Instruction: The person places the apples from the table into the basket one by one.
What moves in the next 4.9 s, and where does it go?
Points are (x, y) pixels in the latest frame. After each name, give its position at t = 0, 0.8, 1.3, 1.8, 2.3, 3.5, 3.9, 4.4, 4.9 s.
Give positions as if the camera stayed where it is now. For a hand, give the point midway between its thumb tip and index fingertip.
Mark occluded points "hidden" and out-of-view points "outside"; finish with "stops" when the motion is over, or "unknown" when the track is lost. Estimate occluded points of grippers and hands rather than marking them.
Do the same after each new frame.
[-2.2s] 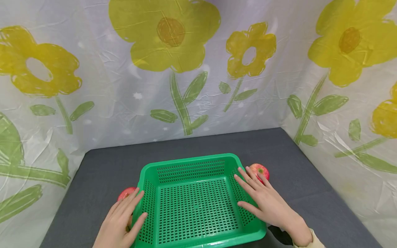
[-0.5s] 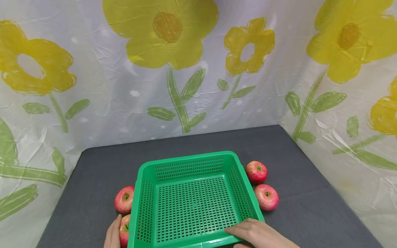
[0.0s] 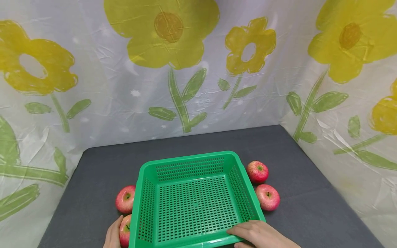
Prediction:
red apple: (126, 231) (107, 219) (134, 188) (158, 180) (175, 178) (182, 186) (182, 187) stops
left hand: (129, 224) (106, 214) (135, 186) (158, 179) (175, 178) (181, 187) (180, 188) (175, 174) (144, 170)

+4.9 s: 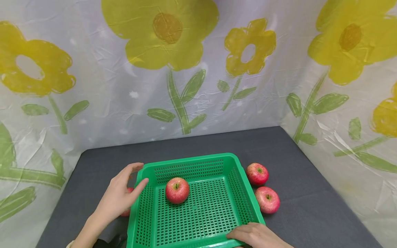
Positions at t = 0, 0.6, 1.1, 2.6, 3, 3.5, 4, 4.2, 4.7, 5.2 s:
red apple: (127, 204) (127, 204) (126, 202) (111, 193) (130, 177) (168, 170) (190, 171) (196, 174) (203, 180) (205, 181)
left hand: (142, 172) (118, 192) (127, 198) (111, 188) (130, 174) (167, 168) (189, 170) (195, 173) (202, 179) (204, 180)

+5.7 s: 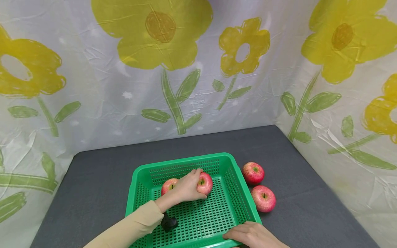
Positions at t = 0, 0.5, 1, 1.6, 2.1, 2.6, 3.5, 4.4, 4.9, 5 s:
left hand: (202, 183) (202, 184) (202, 182) (177, 169) (138, 182) (128, 194) (132, 195) stops
right hand: (223, 246) (222, 246) (222, 245) (222, 245) (222, 245) (222, 245) (221, 244) (244, 199) (254, 190) (254, 191)

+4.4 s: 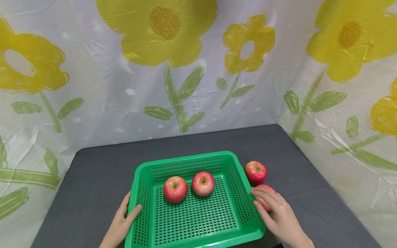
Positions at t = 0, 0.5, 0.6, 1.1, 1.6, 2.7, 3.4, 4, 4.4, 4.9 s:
red apple: (265, 197) (265, 197) (265, 197) (262, 197) (262, 196) (252, 177) (199, 205) (182, 220) (179, 226) (178, 229)
right hand: (247, 198) (256, 189) (257, 190) (255, 191) (256, 191) (243, 173) (189, 204) (174, 222) (172, 228) (172, 230)

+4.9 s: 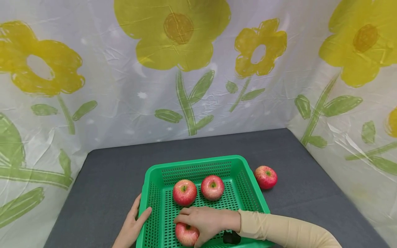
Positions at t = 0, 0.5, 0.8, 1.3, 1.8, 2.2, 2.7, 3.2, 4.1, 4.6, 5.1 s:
red apple: (266, 178) (266, 178) (266, 178) (266, 178) (266, 178) (266, 178) (266, 178) (265, 177) (267, 173) (275, 166) (252, 182)
right hand: (181, 234) (180, 234) (181, 234) (202, 196) (251, 165) (265, 168) (261, 174) (258, 174) (261, 171) (266, 164) (244, 180)

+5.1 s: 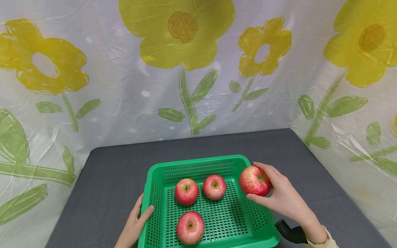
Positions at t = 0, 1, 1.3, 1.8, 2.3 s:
red apple: (256, 182) (228, 209) (226, 212) (222, 215) (222, 217)
right hand: (246, 179) (218, 210) (217, 212) (216, 216) (217, 221)

